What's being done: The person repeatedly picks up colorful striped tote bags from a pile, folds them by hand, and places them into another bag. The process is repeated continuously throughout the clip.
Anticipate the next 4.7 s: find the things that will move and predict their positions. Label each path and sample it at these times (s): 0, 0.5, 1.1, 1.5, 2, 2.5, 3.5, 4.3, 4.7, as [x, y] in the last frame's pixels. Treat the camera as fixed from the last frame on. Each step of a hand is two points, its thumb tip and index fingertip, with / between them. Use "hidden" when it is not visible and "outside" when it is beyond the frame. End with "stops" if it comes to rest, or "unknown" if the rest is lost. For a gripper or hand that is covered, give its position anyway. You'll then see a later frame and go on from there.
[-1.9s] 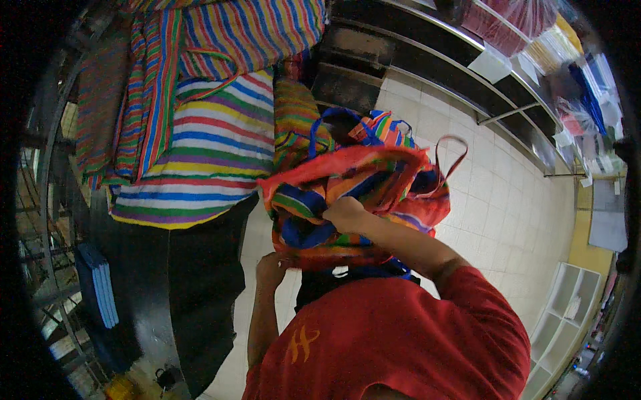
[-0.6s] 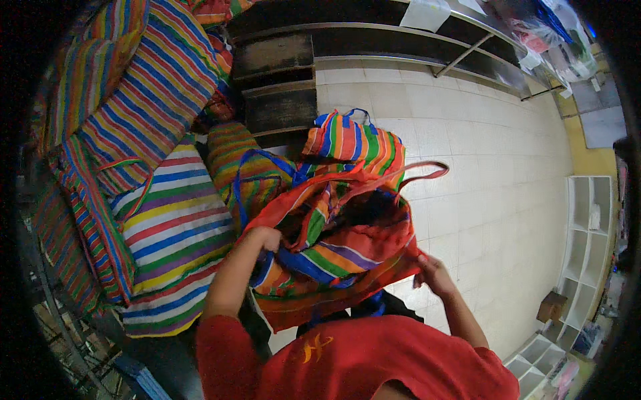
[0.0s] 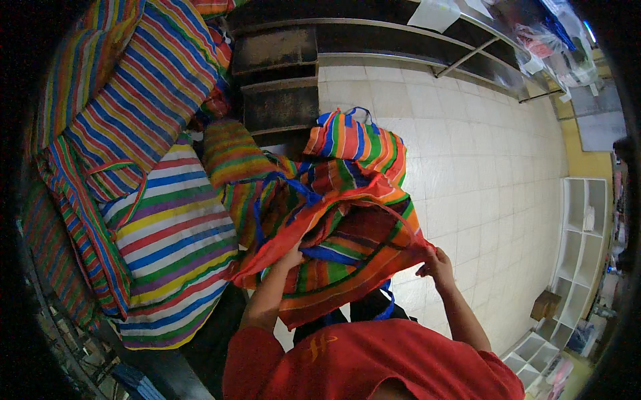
large orange striped bag with red rim and blue handles: [325, 245] [324, 236] [336, 220] [339, 225] [326, 209] [336, 214] [336, 222] [335, 230] [337, 237]
orange and blue striped tote with red handles: [346, 238] [320, 207] [345, 204] [356, 203] [363, 208] [371, 200] [352, 198] [257, 338] [257, 338]
left hand: [298, 246]/[298, 239] [294, 191]/[285, 188] [325, 234]/[308, 222] [360, 293]/[353, 281] [268, 211]/[270, 200] [281, 228]/[295, 210] [281, 237]/[291, 221] [284, 253]/[290, 239] [285, 289]/[289, 277]
right hand: [427, 249]/[425, 248] [413, 270]/[413, 264] [358, 253]/[357, 246] [323, 231]/[326, 228] [319, 225]/[324, 221] [332, 218]/[340, 216] [317, 207]/[330, 191] [354, 267]/[340, 252] [396, 267]/[392, 265]

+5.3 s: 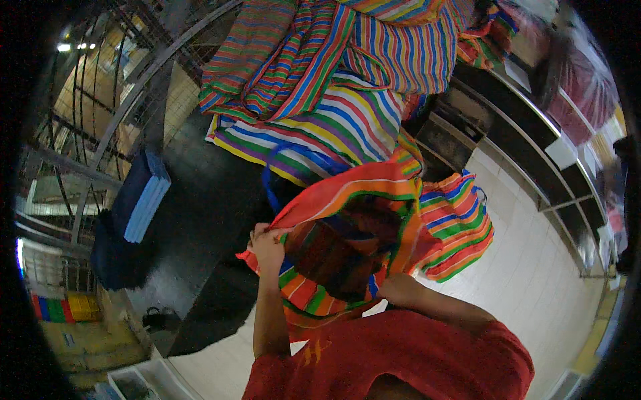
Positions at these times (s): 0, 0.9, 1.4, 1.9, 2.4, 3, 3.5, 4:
large orange striped bag with red rim and blue handles: [335, 245] [304, 254] [301, 269] stops
yellow, green and red striped tote: [407, 155] [407, 155] [398, 182] [408, 175] [449, 149] [286, 31] [283, 121] [248, 132]
left hand: [276, 239]/[288, 229] [268, 250]/[268, 244] [388, 213]/[387, 203] [377, 212]/[376, 207] [370, 233]/[368, 223] [255, 232]/[248, 213] [202, 224]/[200, 227] [160, 248]/[160, 233]
right hand: [385, 298]/[381, 297] [376, 236]/[378, 235] [411, 185]/[410, 190] [415, 174]/[418, 173] [497, 108]/[496, 108] [175, 136]/[185, 130] [251, 209]/[246, 191] [270, 158]/[263, 136]

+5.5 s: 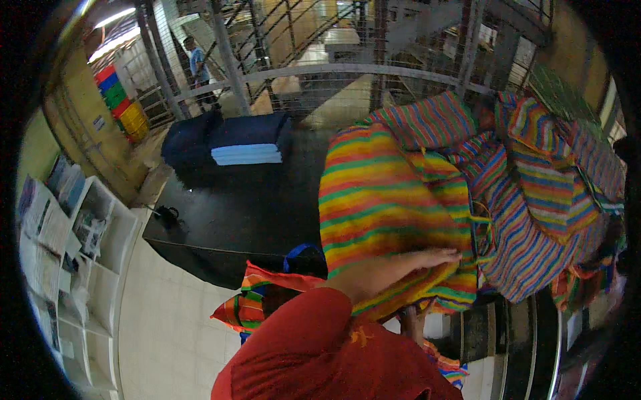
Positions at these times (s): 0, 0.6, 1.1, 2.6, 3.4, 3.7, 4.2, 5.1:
large orange striped bag with red rim and blue handles: [260, 298] [260, 298] [260, 298] [260, 298] [260, 298] [266, 323] [281, 344] [290, 318]
yellow, green and red striped tote: [396, 220] [397, 227] [392, 228] [378, 206] [349, 219] [311, 213] [215, 259] [297, 326]
left hand: [461, 257]/[453, 250] [370, 260]/[370, 247] [351, 251]/[352, 245] [313, 234]/[308, 236] [292, 257]/[274, 236] [249, 294]/[231, 275] [253, 330]/[235, 317] [247, 350]/[227, 329]
right hand: [420, 305]/[432, 296] [410, 289]/[418, 283] [414, 232]/[449, 214] [357, 187]/[341, 167] [350, 199]/[344, 179] [388, 189]/[379, 166] [274, 285]/[272, 271] [321, 316]/[320, 310]

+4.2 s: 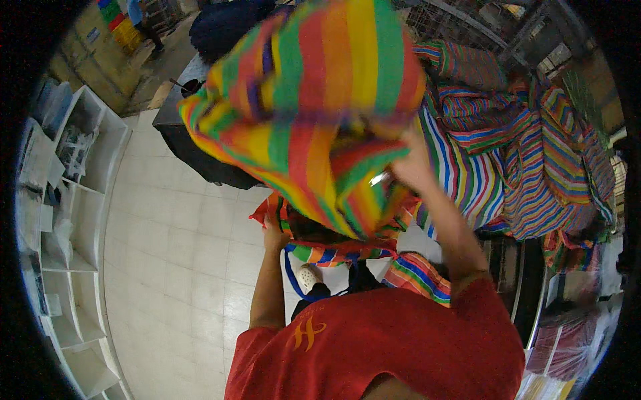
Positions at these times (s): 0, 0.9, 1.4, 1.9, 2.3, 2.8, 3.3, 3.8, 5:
large orange striped bag with red rim and blue handles: [325, 242] [341, 217] [345, 214] [342, 203] [340, 222] [330, 214] [325, 210] stops
yellow, green and red striped tote: [316, 115] [328, 227] [333, 214] [335, 204] [333, 224] [327, 210] stops
orange, green and blue striped tote with blue handles: [419, 278] [419, 278] [419, 278] [419, 278] [419, 278] [419, 278] [419, 278] [430, 303] [452, 318]
left hand: [290, 227]/[266, 213] [288, 250]/[267, 224] [307, 239]/[285, 211] [311, 241]/[287, 213] [293, 246]/[269, 219] [294, 242]/[282, 224] [359, 279]/[363, 260] [405, 311]/[398, 297] [451, 302]/[463, 286]
right hand: [384, 153]/[384, 138] [356, 216]/[353, 211] [335, 218]/[334, 195] [311, 200]/[313, 182] [347, 235]/[349, 219] [347, 213]/[348, 202] [393, 313]/[394, 314] [427, 304]/[429, 304] [460, 318]/[460, 318]

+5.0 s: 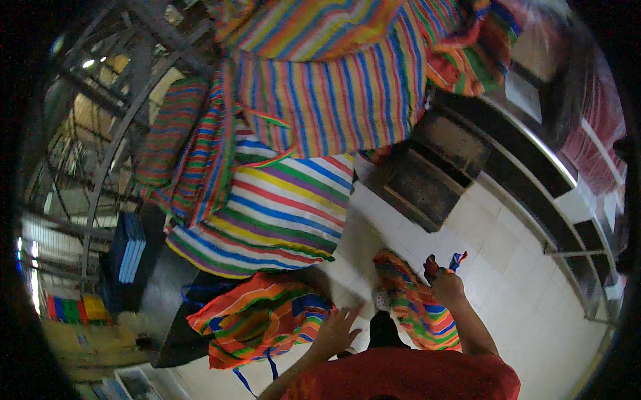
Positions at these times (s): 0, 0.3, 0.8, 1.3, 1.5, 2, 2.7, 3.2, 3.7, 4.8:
orange, green and blue striped tote with blue handles: [421, 305] [346, 333] [235, 302] [152, 169] [178, 182] [204, 209] [160, 254] [180, 221] [190, 221] [184, 258]
left hand: [360, 332]/[360, 304] [328, 294]/[341, 264] [183, 277]/[166, 261] [126, 271]/[121, 269] [140, 284]/[140, 283] [231, 303]/[243, 303] [92, 290]/[97, 282] [143, 165]/[143, 159] [216, 293]/[188, 256] [217, 296]/[228, 286]
right hand: [432, 294]/[434, 291] [409, 381]/[399, 378] unknown

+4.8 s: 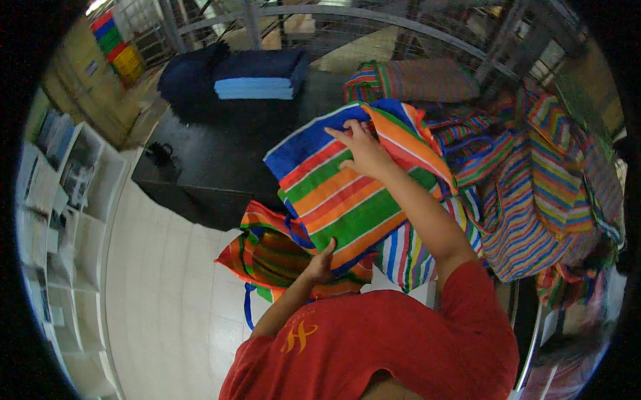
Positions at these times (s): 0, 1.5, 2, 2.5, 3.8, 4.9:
large orange striped bag with red rim and blue handles: [278, 258] [278, 258] [292, 264] [293, 263] [310, 259] [355, 281]
orange, green and blue striped tote with blue handles: [356, 185] [284, 243] [286, 267] [289, 278] [300, 259] hidden
thin-striped red, green and blue tote: [446, 110] [446, 110] [446, 110] [446, 110] [446, 110] [429, 183]
left hand: [335, 241]/[349, 241] [246, 243]/[241, 221] [266, 300]/[266, 291] [258, 305]/[257, 302] [273, 295]/[268, 279] [328, 204]/[290, 179]
right hand: [341, 169]/[333, 132] [311, 224]/[296, 197] [300, 257]/[298, 250] [296, 249]/[304, 244] [345, 231]/[348, 225] [468, 283]/[472, 280]

